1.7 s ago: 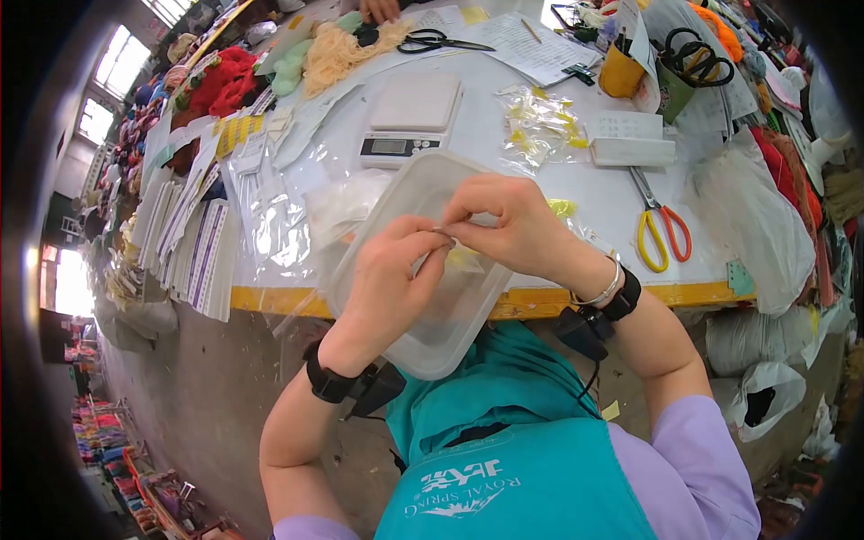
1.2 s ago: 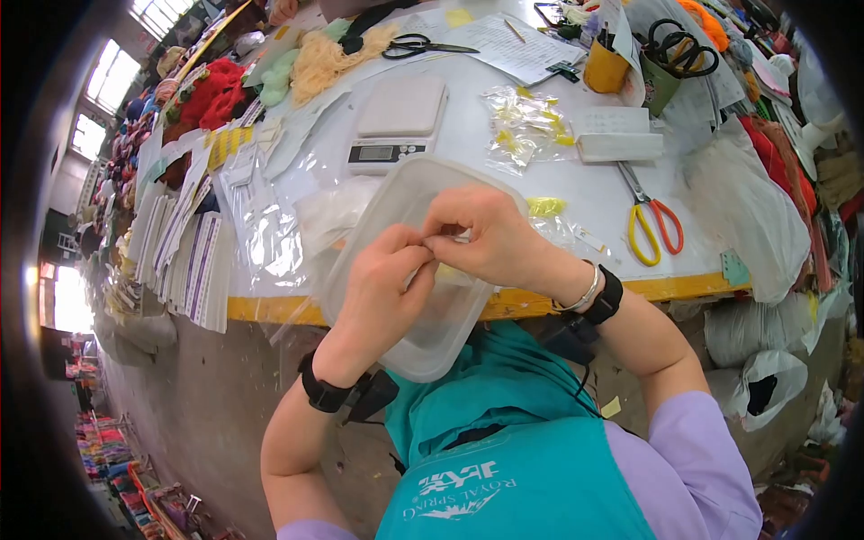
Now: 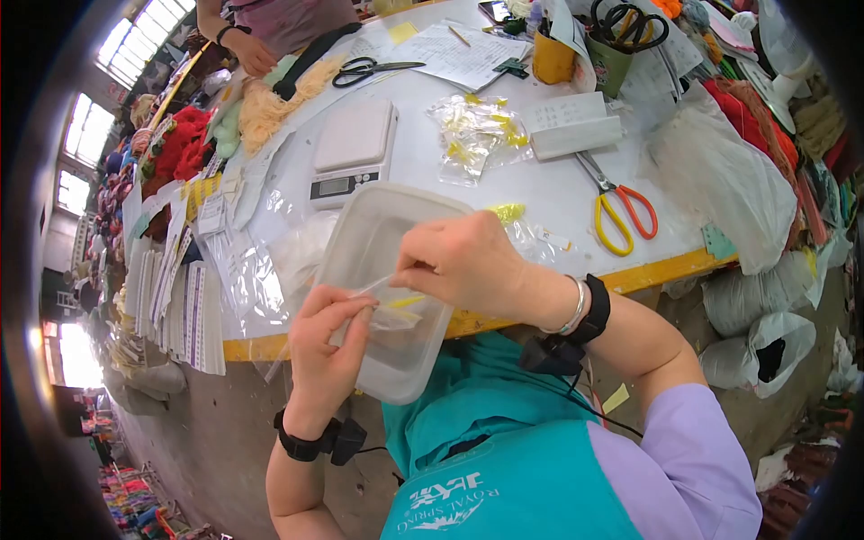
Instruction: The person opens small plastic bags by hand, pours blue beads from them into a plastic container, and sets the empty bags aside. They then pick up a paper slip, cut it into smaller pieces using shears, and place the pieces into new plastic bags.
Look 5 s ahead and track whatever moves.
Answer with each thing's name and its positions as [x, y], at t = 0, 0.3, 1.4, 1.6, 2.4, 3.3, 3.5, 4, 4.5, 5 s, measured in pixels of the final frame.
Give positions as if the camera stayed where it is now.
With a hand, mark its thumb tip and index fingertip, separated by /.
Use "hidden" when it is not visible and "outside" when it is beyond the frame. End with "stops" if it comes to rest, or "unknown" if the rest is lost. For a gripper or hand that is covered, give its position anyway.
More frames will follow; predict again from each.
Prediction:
translucent plastic container: [387, 288] [387, 288] [391, 294] [380, 305] [380, 305] [398, 291] [396, 288] [391, 283] stops
small clear bag with a few yellow beads: [394, 305] [405, 276] [398, 288] [399, 290] [399, 331] [440, 116] [418, 137] stops
small clear bag with white label: [551, 244] [551, 244] [551, 244] [551, 244] [551, 244] [551, 244] [551, 244] [548, 250] [486, 265] [391, 306]
left hand: [365, 313]/[372, 301] [363, 283]/[372, 271] [349, 283]/[356, 275] [344, 298]/[348, 286] [368, 339]/[369, 332] [322, 289]/[306, 258] [317, 308]/[304, 280] [440, 324]/[453, 292] [472, 268]/[477, 259] [405, 317]/[403, 318]
right hand: [406, 275]/[417, 266] [410, 242]/[411, 237] [454, 269]/[438, 238] [389, 296]/[390, 287] [388, 336]/[388, 332] [449, 100]/[445, 89] [496, 138]/[494, 115] [562, 250]/[566, 241] [510, 264]/[514, 242] [423, 325]/[417, 314]

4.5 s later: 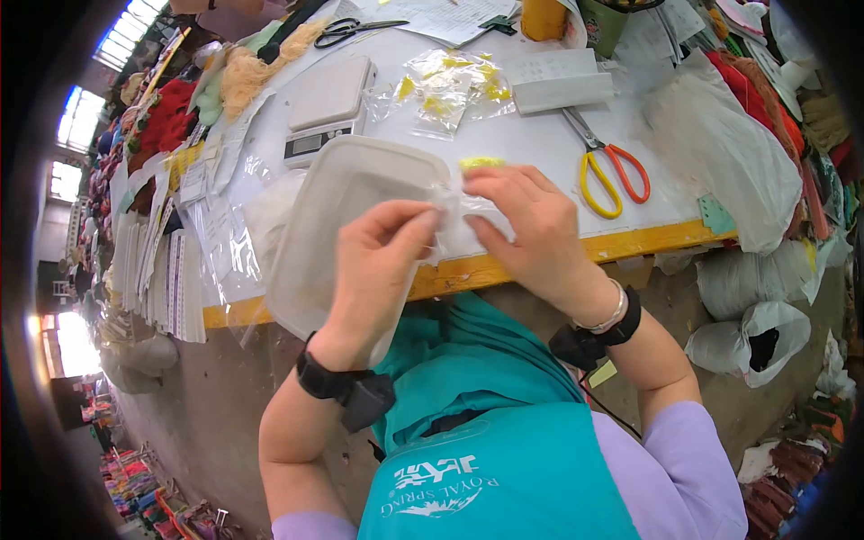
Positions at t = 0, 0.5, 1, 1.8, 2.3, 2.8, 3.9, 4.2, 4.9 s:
small clear bag with white label: [448, 216] [352, 263] [372, 278] [341, 262] [344, 258] [349, 253] [369, 270] [373, 235] [373, 235]
shears with red and yellow handles: [602, 158] [602, 158] [602, 158] [551, 160] [529, 128] [574, 145] [564, 148] stops
left hand: [430, 218]/[438, 210] [362, 273]/[361, 275] [363, 266]/[365, 269] [339, 289]/[333, 291] [336, 280]/[329, 276] [343, 275]/[341, 271] [339, 279]/[343, 262] [250, 170]/[247, 151] [226, 171]/[227, 167]
right hand: [474, 215]/[476, 189] [381, 282]/[377, 270] [377, 278]/[379, 275] [545, 164]/[543, 147] [518, 139]/[517, 132] [568, 149]/[566, 145] [575, 151]/[575, 140] [576, 162]/[575, 138] [579, 161]/[574, 139]

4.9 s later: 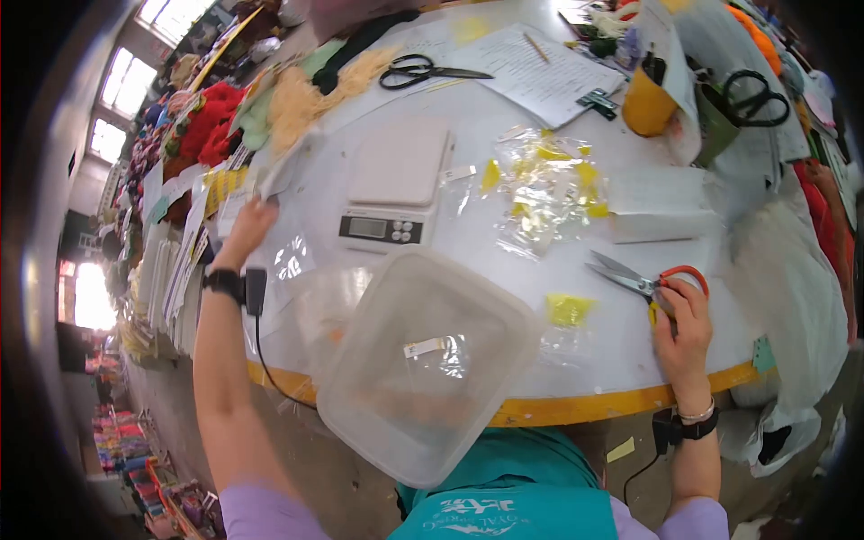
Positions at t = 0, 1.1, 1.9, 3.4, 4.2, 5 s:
small clear bag with white label: [435, 354] [435, 354] [425, 359] [411, 429] [401, 420] [404, 448]
zip bag full of yellow beads: [567, 324] [567, 324] [567, 324] [567, 324] [567, 324] [536, 357]
shears with red and yellow handles: [653, 289] [659, 320] stops
left hand: [269, 217]/[271, 209] [392, 382]/[389, 373] [418, 381]/[407, 342] [408, 436]/[405, 438] [377, 418]/[383, 405] [370, 438]/[393, 435]
right hand: [664, 314]/[667, 292] [584, 414]/[587, 407] [447, 354]/[440, 340] [425, 432]/[427, 427] [605, 364]/[583, 333] [536, 378]/[538, 367]

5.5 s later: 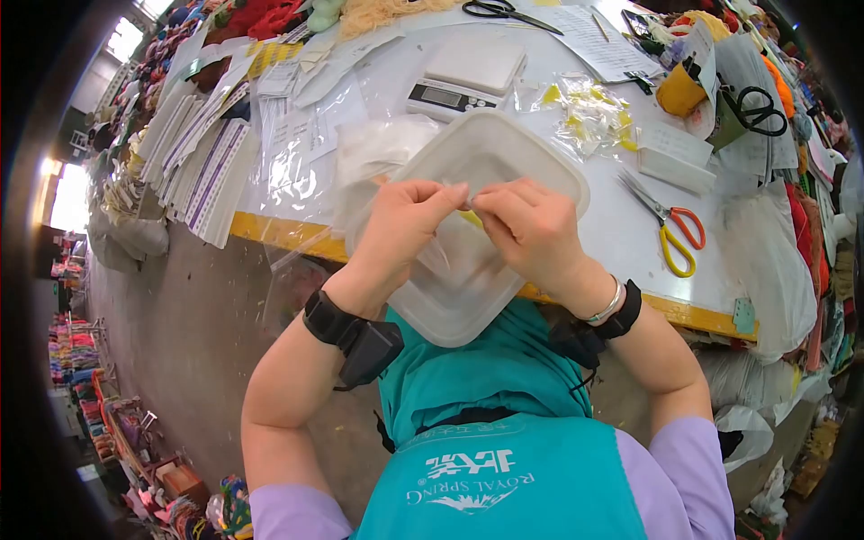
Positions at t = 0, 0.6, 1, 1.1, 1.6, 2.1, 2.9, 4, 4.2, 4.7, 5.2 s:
small clear bag with white label: [445, 254] [456, 283] [456, 283] [456, 283] [456, 283] [456, 283] [467, 241] [473, 231] [471, 236] [476, 245] [484, 234]
zip bag full of yellow beads: [471, 213] [475, 221] [483, 219] [483, 220] [476, 210] [477, 186] [522, 178] [503, 207] [497, 213] [509, 226] [514, 212]
left hand: [462, 187]/[466, 208] [479, 209]/[473, 219] [487, 205]/[473, 220] [484, 204]/[473, 216] [466, 194]/[462, 192] [464, 167]/[468, 170] [454, 262]/[450, 256] [450, 217]/[466, 202] [461, 224]/[465, 212] [461, 218]/[461, 211] [465, 213]/[467, 206]
right hand: [484, 210]/[481, 202] [489, 232]/[491, 218] [492, 218]/[494, 223] [492, 211]/[496, 218] [497, 216]/[502, 216] [470, 209]/[456, 158] [504, 189]/[497, 191] [493, 224]/[487, 209] [493, 227]/[488, 214] [506, 235]/[504, 227] [510, 221]/[511, 218]

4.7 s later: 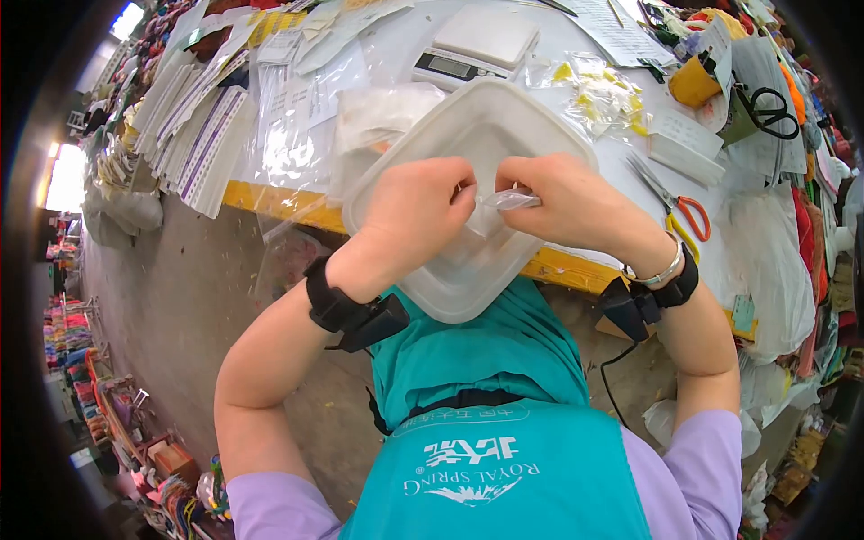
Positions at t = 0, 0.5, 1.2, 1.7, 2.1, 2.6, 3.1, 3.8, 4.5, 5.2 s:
small clear bag with white label: [482, 216] [491, 205] [494, 197] [492, 197] [496, 190] stops
zip bag full of yellow beads: [516, 200] [521, 186] [532, 188] [530, 190] [524, 187] [522, 178] [507, 166] stops
left hand: [467, 187]/[467, 181] [471, 183]/[473, 176] [471, 166]/[466, 169] [470, 166]/[461, 167] [474, 168]/[468, 171] [474, 171]/[474, 177] [473, 176]/[476, 181] [473, 173]/[476, 177] stops
right hand: [514, 208]/[512, 199] [519, 194]/[519, 191] [517, 179]/[535, 193] [506, 180]/[523, 192] [515, 184]/[532, 188] [521, 174]/[532, 179] [521, 179]/[531, 181] [516, 179]/[526, 181] [511, 182]/[522, 180] [516, 182]/[517, 168]

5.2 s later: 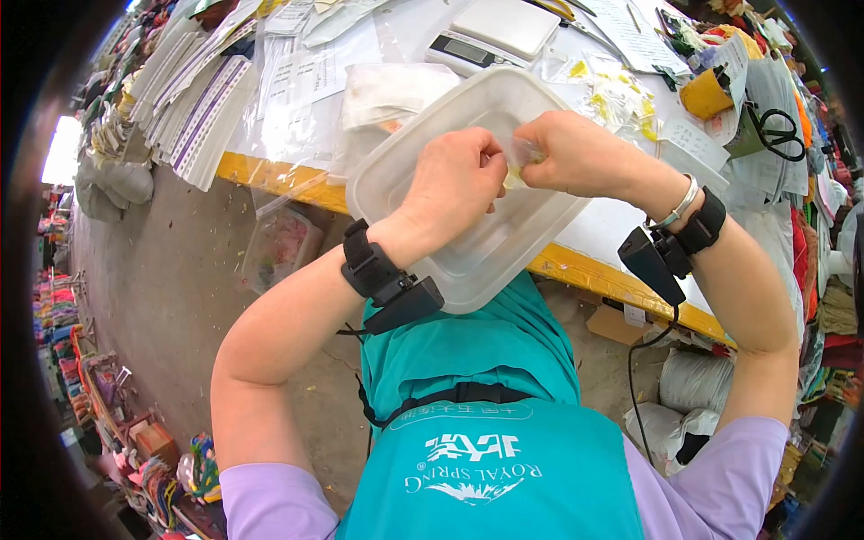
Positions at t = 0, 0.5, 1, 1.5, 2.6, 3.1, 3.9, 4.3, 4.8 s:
small clear bag with white label: [512, 174] [510, 175] [510, 175] [509, 170] [499, 135] [516, 123] [521, 19] [512, 8] [505, 22]
zip bag full of yellow beads: [527, 153] [529, 153] [529, 155] [528, 148] [551, 112] [578, 106] [626, 147] [650, 164] [649, 155]
left hand: [494, 159]/[497, 169] [499, 156]/[499, 168] [497, 155]/[497, 168] [500, 149]/[500, 161] [498, 103]/[492, 116] [516, 86]/[508, 101] outside outside [477, 19]/[486, 15]
right hand: [532, 173]/[533, 159] [533, 169]/[531, 156] [527, 174]/[523, 164] [526, 167]/[522, 156] [527, 127]/[523, 125] [562, 113]/[549, 108] [604, 159]/[595, 139] [627, 177]/[621, 154] [628, 167]/[618, 146]

